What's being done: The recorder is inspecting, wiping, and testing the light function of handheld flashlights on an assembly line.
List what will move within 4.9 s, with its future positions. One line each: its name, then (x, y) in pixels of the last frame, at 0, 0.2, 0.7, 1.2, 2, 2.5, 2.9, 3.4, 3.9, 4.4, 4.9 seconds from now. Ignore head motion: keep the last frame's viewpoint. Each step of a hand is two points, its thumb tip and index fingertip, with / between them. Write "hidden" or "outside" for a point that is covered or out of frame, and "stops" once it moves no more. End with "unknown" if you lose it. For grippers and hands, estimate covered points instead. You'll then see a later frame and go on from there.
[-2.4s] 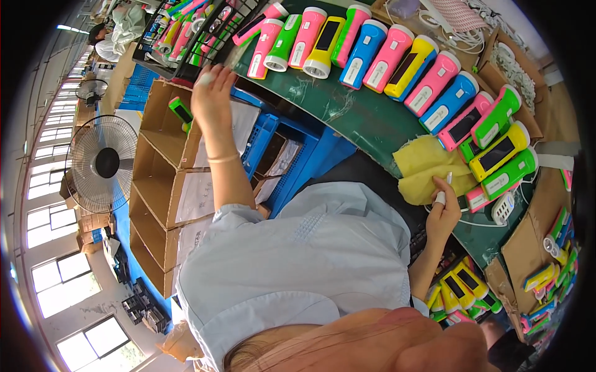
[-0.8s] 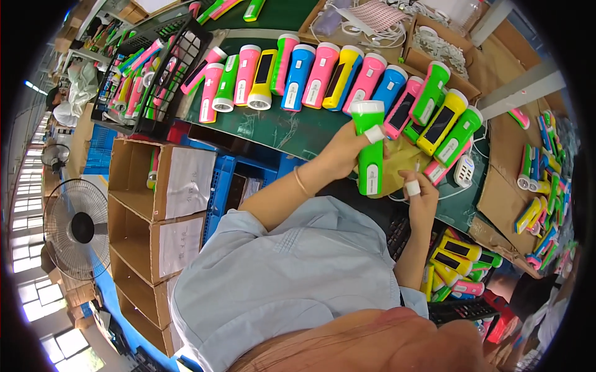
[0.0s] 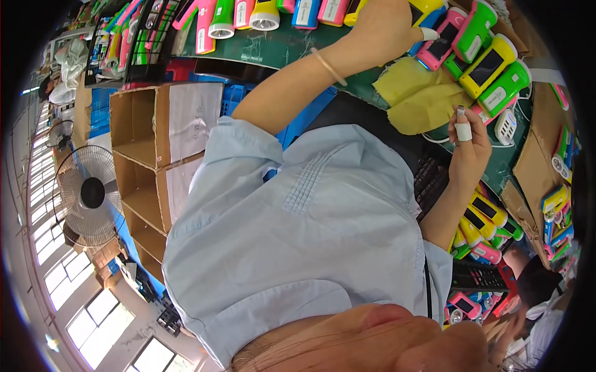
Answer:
green and yellow flashlight: (421, 13) (410, 34) (411, 46) (395, 45) (379, 70) (397, 80) (417, 85) (416, 81) (410, 69) (423, 72) (411, 68)
white charging cable: (461, 112) (450, 93) (429, 120) (470, 142) (429, 87) (436, 95) (447, 94) (440, 85) (468, 93) (444, 77) (450, 78)
left hand: (425, 28)/outside (424, 11)/(420, 5) (422, 12)/(443, 29) (404, 26)/(432, 30) (408, 63)/(416, 65) (419, 95)/(421, 59) (435, 106)/(431, 61) (430, 106)/(425, 56) (434, 60)/(431, 41) (440, 32)/(445, 43) (380, 4)/(435, 32)
right hand: (460, 119)/(458, 107) (450, 101)/(453, 92) (419, 123)/(423, 105) (397, 104)/(429, 83) (427, 94)/(423, 88) (435, 102)/(427, 97) (453, 105)/(445, 103) (443, 89)/(443, 93) (450, 108)/(446, 84) (428, 82)/(423, 69) (413, 93)/(429, 73)

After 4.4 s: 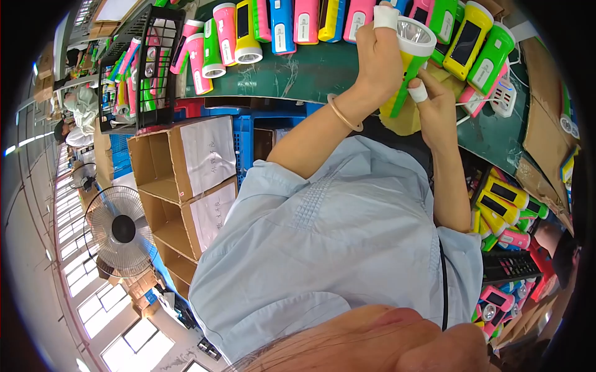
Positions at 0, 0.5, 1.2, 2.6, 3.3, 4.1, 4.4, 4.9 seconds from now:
green and yellow flashlight: (406, 67) (393, 66) (548, 106) hidden hidden hidden hidden hidden
green and yellow flashlight: hidden hidden hidden (394, 96) (401, 57) (386, 41) (381, 35) (386, 57)
white charging cable: (425, 67) (429, 67) (524, 136) (425, 92) (447, 94) (440, 82) (442, 67) (401, 68)
left hand: (398, 23)/(411, 31) (339, 13)/(399, 24) outside (409, 89)/(414, 69) (406, 23)/(422, 32) outside outside (399, 21)/(405, 20)
right hand: (408, 78)/(404, 65) (395, 93)/(408, 67) (546, 117)/(541, 108) (407, 109)/(408, 92) (432, 105)/(430, 97) (443, 88)/(441, 79) (441, 72)/(441, 64) (412, 72)/(408, 62)

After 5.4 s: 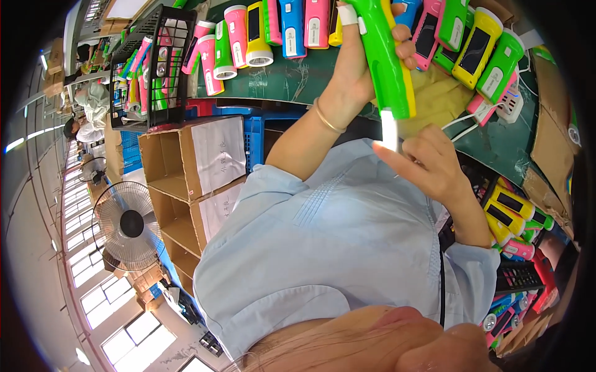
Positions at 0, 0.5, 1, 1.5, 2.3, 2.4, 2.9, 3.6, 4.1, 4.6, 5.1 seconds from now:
green and yellow flashlight: (386, 58) (387, 58) (406, 69) (416, 70) (413, 112) (412, 115) (415, 115) (420, 74) (408, 77) (567, 132) (567, 132)
white charging cable: (453, 125) (445, 98) (458, 93) (428, 77) (453, 142) (451, 143) (450, 143) (454, 81) (434, 87) (533, 134) (500, 110)
left hand: (361, 7)/(402, 9) (367, 19)/(401, 31) (414, 76)/(409, 40) (423, 94)/(408, 48) (430, 120)/(452, 126) (433, 121)/(448, 124) (437, 137)/(436, 120) (434, 115)/(437, 51) (361, 24)/(416, 38) outside outside
right hand: (396, 154)/(387, 138) (440, 103)/(436, 84) (456, 100)/(450, 102) (436, 89)/(438, 89) (467, 70)/(440, 62) (462, 72)/(438, 65) (443, 67)/(434, 61) (410, 117)/(428, 90) (394, 118)/(420, 95) (538, 134)/(543, 129) (499, 112)/(494, 100)

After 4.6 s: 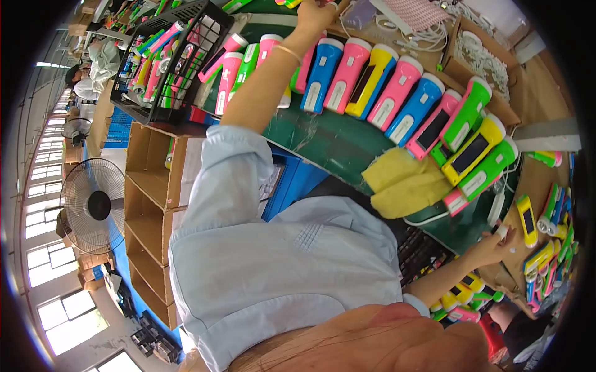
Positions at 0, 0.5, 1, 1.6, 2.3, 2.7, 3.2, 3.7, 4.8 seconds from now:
pink and yellow flashlight: hidden outside (440, 209) (413, 159) (401, 114) (409, 160) (399, 163) (396, 152) (406, 175)
white charging cable: (498, 225) (473, 205) (459, 201) (441, 196) (438, 193) (418, 175) (431, 222) (431, 188) (423, 182)
left hand: (333, 8)/(328, 3) outside (396, 210)/(405, 189) (429, 134)/(436, 148) (426, 101)/(400, 60) (433, 140)/(434, 143) (385, 100)/(425, 126) (405, 130)/(423, 126) (414, 197)/(418, 154)
right hand: (503, 226)/(510, 222) (472, 207)/(471, 195) (415, 190)/(434, 181) (422, 199)/(423, 189) (439, 199)/(440, 188) (432, 184)/(428, 172) (379, 239)/(378, 230) (426, 192)/(422, 179) (427, 194)/(425, 195)

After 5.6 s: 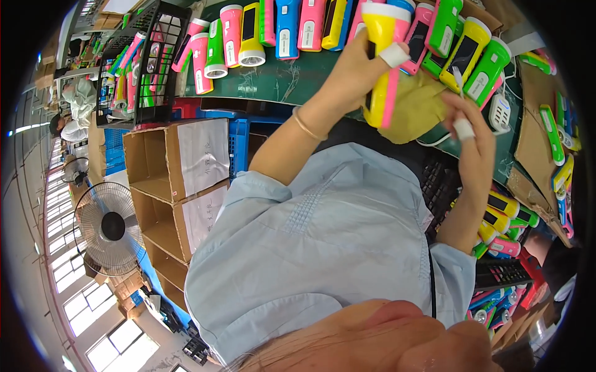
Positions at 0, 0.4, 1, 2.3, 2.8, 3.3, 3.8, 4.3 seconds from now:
pink and yellow flashlight: (384, 65) (410, 73) (417, 81) (396, 102) (553, 134) (548, 145) stops
yellow and pink flashlight: hidden hidden hidden hidden outside outside (430, 134) (394, 88)
white charging cable: (457, 76) (440, 88) (431, 93) (423, 110) (544, 140) (516, 125) (474, 114) (440, 109)
left hand: (405, 42)/(395, 34) (388, 30)/(406, 47) (405, 40)/(416, 48) (382, 102)/(410, 137) outside outside (377, 111)/(410, 121) (404, 55)/(420, 70)
right hand: (455, 110)/(442, 90) (412, 96)/(405, 80) (413, 91)/(419, 76) (425, 107)/(401, 101) (555, 138)/(553, 136) (533, 164)/(503, 156) (458, 83)/(459, 78) (444, 112)/(439, 95)

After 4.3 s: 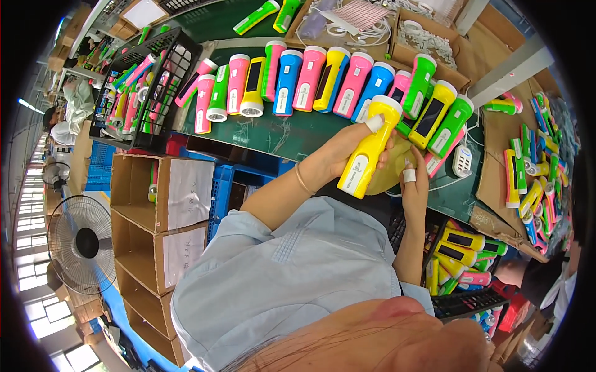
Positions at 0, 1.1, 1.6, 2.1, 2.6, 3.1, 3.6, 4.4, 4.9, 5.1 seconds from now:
yellow and pink flashlight: (370, 147) (372, 125) (360, 127) (377, 171) (361, 152) (370, 150) (377, 140) (365, 138) (458, 150) (530, 145)
white charging cable: (408, 164) (385, 136) (408, 179) (422, 178) (392, 162) (384, 147) (390, 146) (394, 137) (471, 156) (511, 148)
left hand: (381, 120)/(393, 131) (382, 97)/(386, 104) (330, 82)/(370, 95) (380, 211)/(382, 150) (377, 161)/(368, 133) (383, 166)/(377, 127) (388, 161)/(373, 121) (342, 90)/(371, 107) (368, 88)/(378, 87) (339, 65)/(346, 62)
right hand: (410, 166)/(408, 152) (395, 143)/(393, 133) (362, 208)/(356, 195) (375, 186)/(382, 155) (393, 171)/(392, 168) (390, 158)/(387, 163) (390, 143)/(393, 148) (373, 156)/(378, 139) (473, 153)/(455, 141) (519, 142)/(520, 141)

